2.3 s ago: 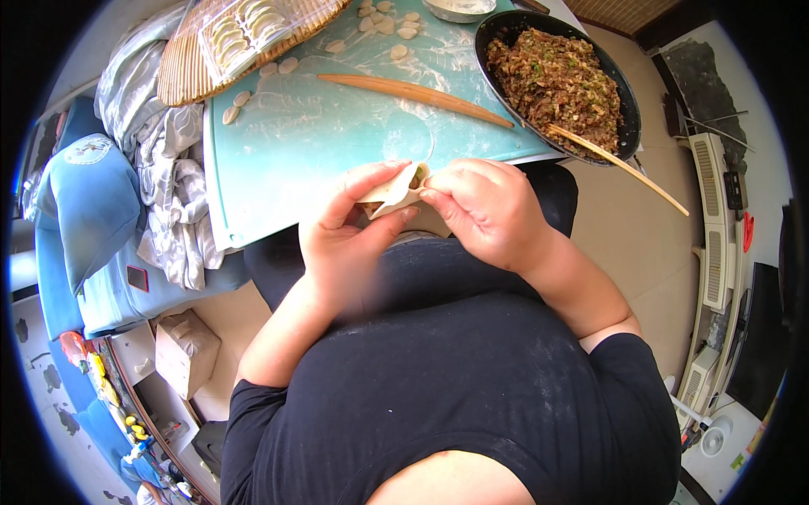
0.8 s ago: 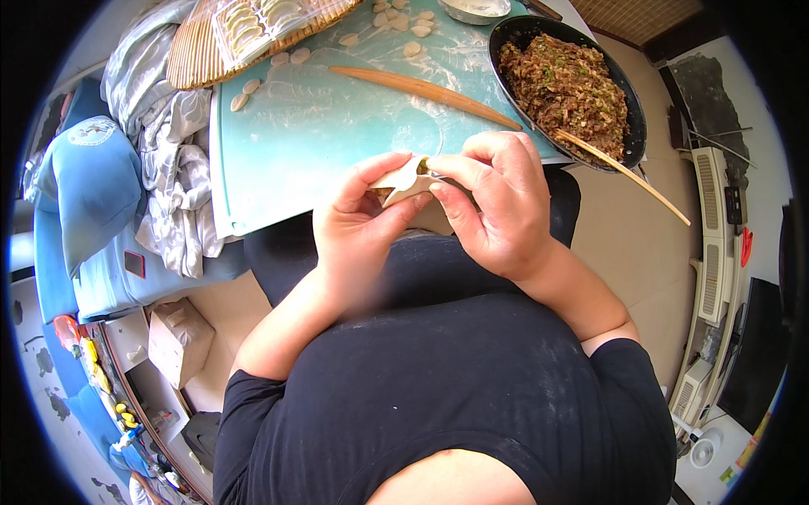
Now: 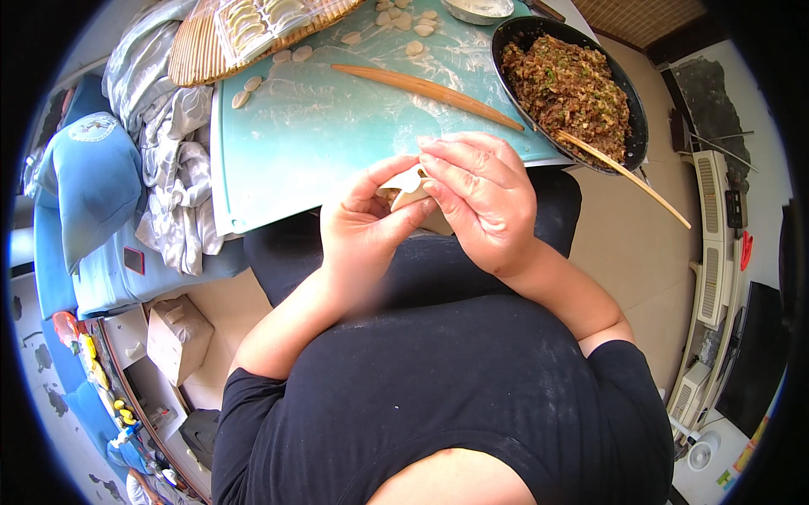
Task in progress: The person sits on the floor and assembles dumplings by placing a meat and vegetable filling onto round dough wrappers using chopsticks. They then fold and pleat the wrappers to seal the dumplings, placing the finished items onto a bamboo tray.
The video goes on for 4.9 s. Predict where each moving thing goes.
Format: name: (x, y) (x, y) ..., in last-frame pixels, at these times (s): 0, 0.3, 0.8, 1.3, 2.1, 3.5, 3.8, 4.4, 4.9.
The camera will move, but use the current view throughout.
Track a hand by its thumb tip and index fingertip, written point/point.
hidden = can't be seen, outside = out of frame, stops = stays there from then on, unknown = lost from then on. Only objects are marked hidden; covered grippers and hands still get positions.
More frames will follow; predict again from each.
filled dumpling: (406, 187) (410, 191) (414, 198) (424, 187) (448, 173) (440, 186) (436, 193) (446, 184) (446, 190)
left hand: (426, 207)/(415, 154) (431, 212)/(422, 160) (433, 213)/(428, 171) (437, 207)/(427, 162) (425, 196)/(420, 177) (413, 184)/(410, 179) (407, 186)/(407, 178) (421, 196)/(417, 178) (415, 192)/(419, 182)
right hand: (436, 183)/(429, 161) (438, 184)/(435, 164) (434, 194)/(420, 174) (453, 185)/(436, 133) (442, 194)/(442, 152) (440, 207)/(440, 166) (431, 208)/(430, 175) (437, 202)/(444, 165) (435, 208)/(439, 170)

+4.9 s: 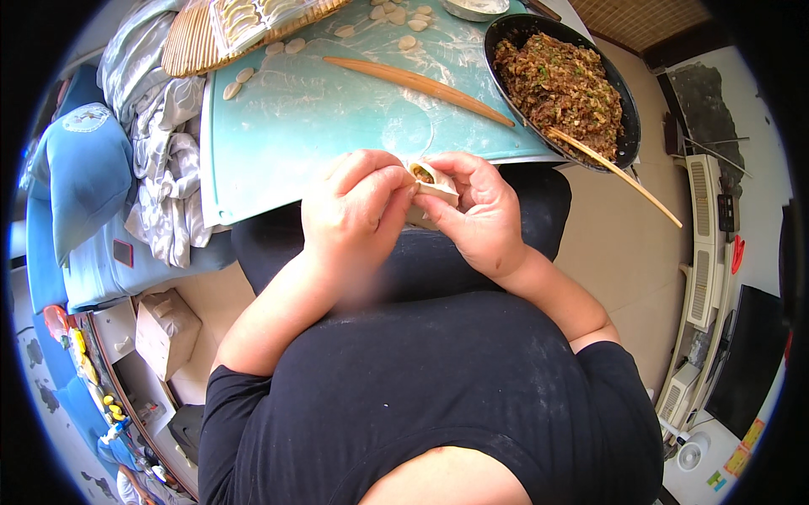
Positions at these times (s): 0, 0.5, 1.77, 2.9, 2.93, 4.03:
filled dumpling: (432, 182) (430, 181) (418, 197) stops
left hand: (401, 184)/(405, 173) (413, 192)/(413, 164) (400, 320)/(425, 209) (399, 191)/(405, 173) (399, 191)/(406, 173) (404, 195)/(408, 182)
right hand: (421, 200)/(426, 161) (429, 197)/(425, 160) (419, 201)/(407, 176) (432, 190)/(421, 167) (432, 191)/(421, 167) (425, 199)/(414, 167)

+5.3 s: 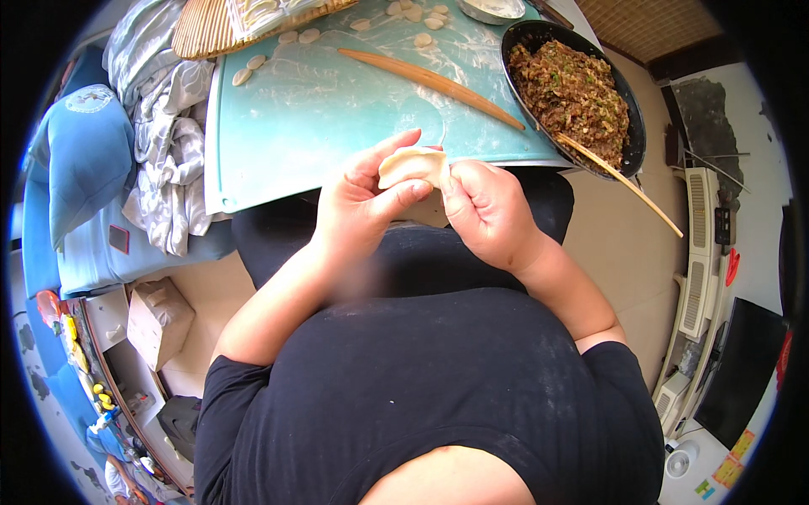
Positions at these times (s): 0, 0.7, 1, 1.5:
left hand: (422, 183)/(419, 136) (415, 186)/(410, 140) (404, 175)/(409, 143) (399, 171)/(421, 160)
right hand: (440, 185)/(446, 191) (439, 178)/(448, 184) (436, 182)/(443, 183) (426, 167)/(436, 176)

